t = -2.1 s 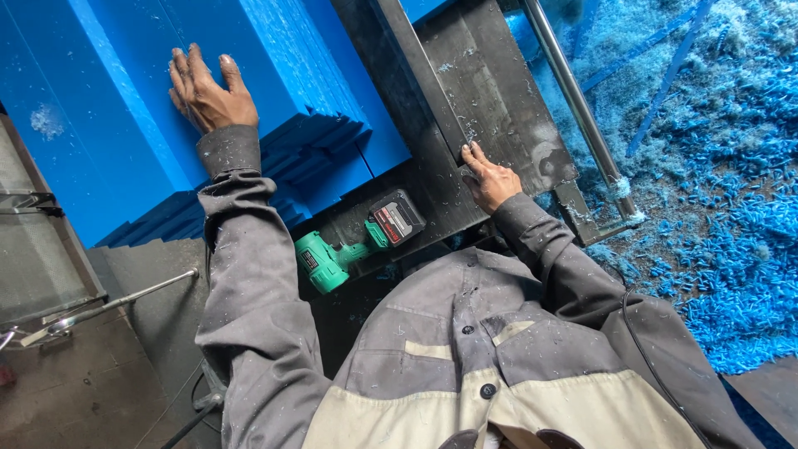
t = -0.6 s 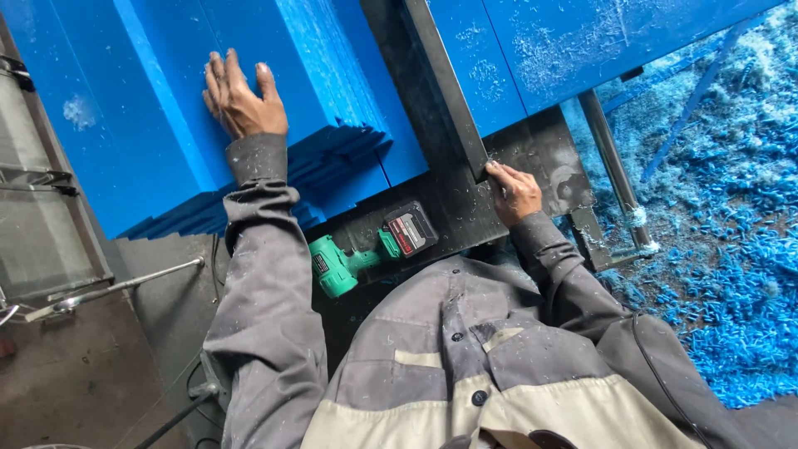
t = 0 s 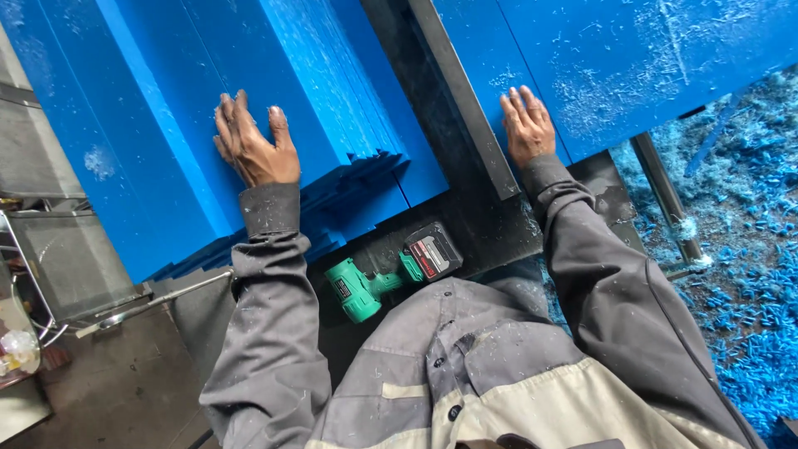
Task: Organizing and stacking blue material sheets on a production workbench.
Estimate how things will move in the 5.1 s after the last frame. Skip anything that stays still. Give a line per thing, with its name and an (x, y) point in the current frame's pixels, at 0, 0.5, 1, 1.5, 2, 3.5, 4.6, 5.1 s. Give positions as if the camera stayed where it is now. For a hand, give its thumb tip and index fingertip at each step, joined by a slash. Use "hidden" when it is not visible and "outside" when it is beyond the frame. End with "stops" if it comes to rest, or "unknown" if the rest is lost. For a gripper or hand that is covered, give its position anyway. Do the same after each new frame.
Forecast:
long blue plastic strip: (491, 69) (458, 83) (487, 126) (535, 174) (550, 206) (119, 249) (146, 140) (145, 94)
left hand: (274, 108)/(240, 92) (291, 111)/(258, 89) (292, 127)/(262, 109) (514, 278)/(513, 268) (575, 262)/(549, 262) (275, 326)/(263, 295) (234, 237)/(234, 224) (215, 267)/(240, 271)
right hand: (501, 118)/(501, 98) (511, 149)/(510, 124) (529, 196)/(528, 170) (563, 254)/(558, 231) (627, 324)/(639, 325) (252, 286)/(247, 244) (231, 228)/(197, 211) (282, 244)/(257, 233)

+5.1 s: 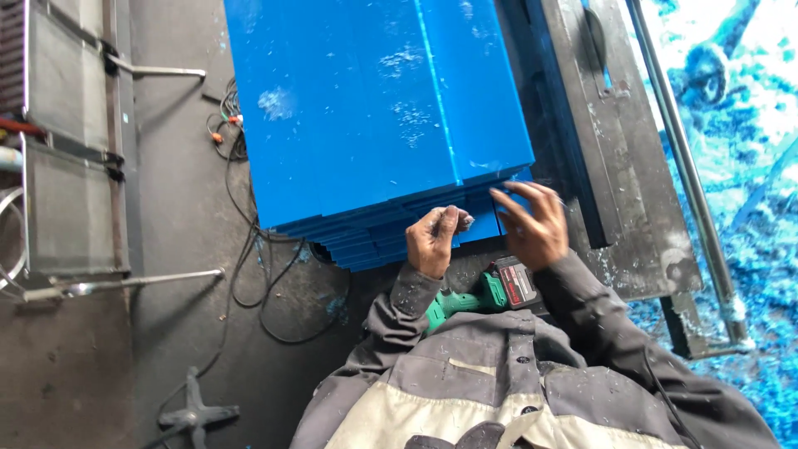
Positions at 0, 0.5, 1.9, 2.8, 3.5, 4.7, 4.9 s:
left hand: (457, 207)/(467, 220) (529, 127)/(541, 118) (468, 95)/(462, 82) (475, 100)/(469, 87) stops
right hand: (501, 210)/(494, 190) (612, 290)/(625, 270) (593, 317)/(604, 294) (600, 322)/(609, 296) stops

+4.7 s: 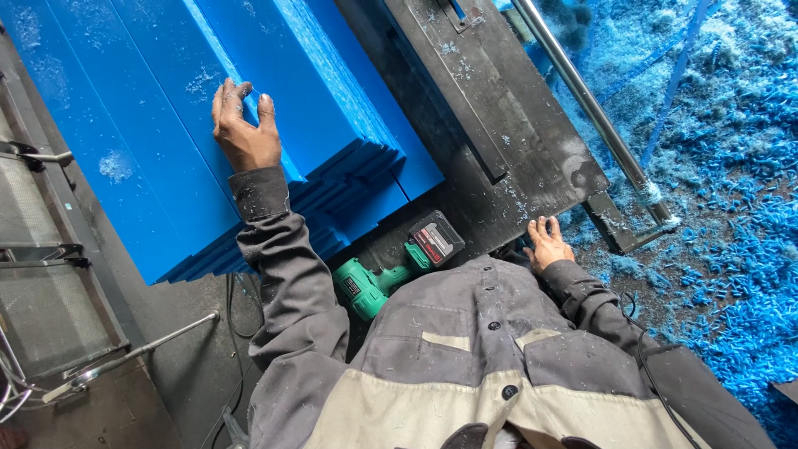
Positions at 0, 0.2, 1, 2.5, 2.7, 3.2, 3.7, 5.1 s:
long blue plastic strip: hidden hidden hidden (472, 36) (472, 36) (472, 36) (472, 36) (544, 18)
right hand: (529, 250)/(531, 222) (528, 250)/(530, 222) (523, 250)/(531, 222) (524, 251)/(531, 223) (526, 251)/(531, 222) (529, 250)/(532, 220) (529, 250)/(532, 220) (493, 110)/(491, 88)

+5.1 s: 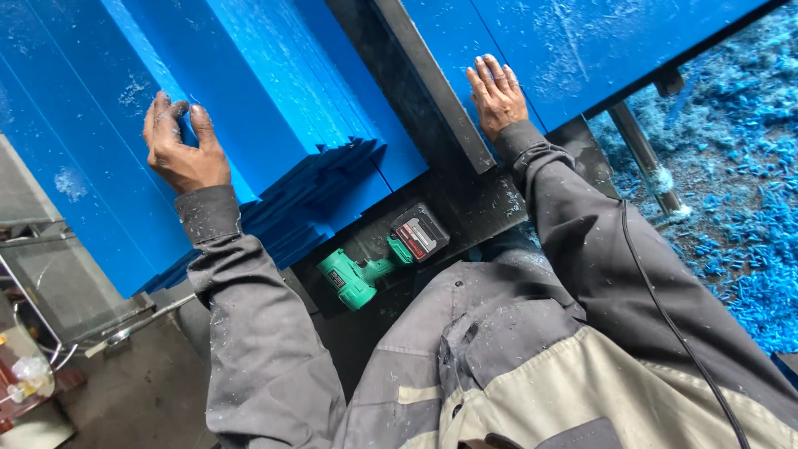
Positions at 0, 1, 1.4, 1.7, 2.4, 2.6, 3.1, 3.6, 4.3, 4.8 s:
long blue plastic strip: (468, 60) (467, 57) (481, 82) (486, 116) (534, 217) (542, 229) (278, 225) (120, 188) (85, 171) (130, 169)
left hand: (196, 105)/(187, 106) (200, 96)/(193, 96) (197, 92)/(192, 94) (189, 87)/(186, 92) (494, 214)/(491, 212) (541, 233)/(528, 229) (345, 229)/(334, 192) (276, 235)/(282, 218) (58, 275)/(56, 274) (71, 261)/(54, 259)
right hand: (472, 92)/(470, 67) (499, 154)/(494, 129) (517, 190)/(514, 164) (548, 248)/(565, 222) (635, 307)/(664, 327) (675, 364)/(673, 348) (463, 277)/(480, 256) (230, 173)/(225, 130) (176, 166)/(170, 139) (148, 158)/(151, 117)

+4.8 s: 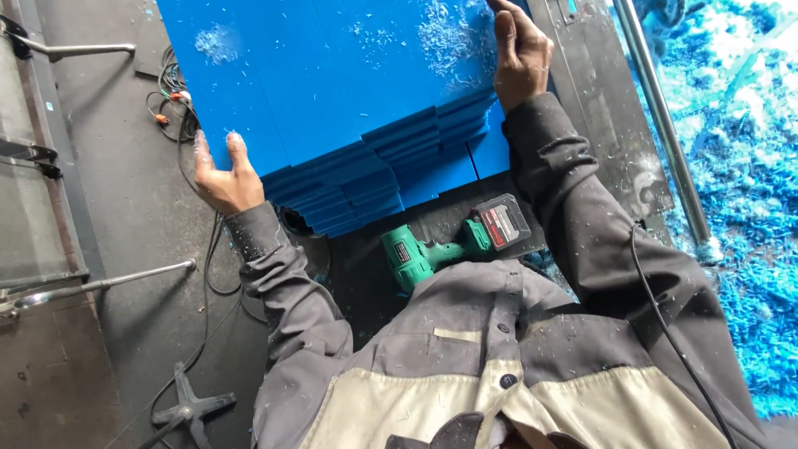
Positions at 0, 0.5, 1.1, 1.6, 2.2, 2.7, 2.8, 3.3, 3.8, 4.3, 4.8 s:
long blue plastic strip: (446, 37) outside stops
left hand: (232, 140)/(202, 136) (528, 238)/(537, 189) outside (711, 190)/(708, 193) (593, 186)/(585, 196) (693, 212)/(703, 176) (708, 235)/(729, 187) (648, 220)/(660, 189) (627, 204)/(633, 166) (546, 176)/(599, 176) (536, 83)/(542, 50)
right hand: (500, 24)/(492, 0) (594, 149)/(548, 130) outside (731, 243)/(738, 235) (619, 232)/(627, 189) (682, 175)/(679, 156) (685, 186)/(667, 173) (731, 251)/(710, 168) (722, 213)/(640, 165) (651, 180)/(609, 157) (537, 169)/(551, 142)

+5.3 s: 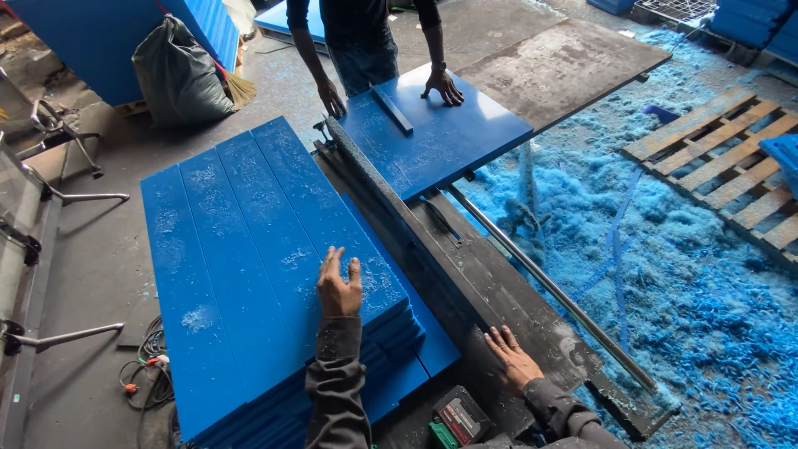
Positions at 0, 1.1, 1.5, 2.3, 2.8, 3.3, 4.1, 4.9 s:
left hand: (354, 260)/(341, 250) (335, 275)/(329, 268) (335, 271)/(330, 265) (338, 269)/(333, 264) (342, 268)/(337, 262) (344, 267)/(340, 261) stops

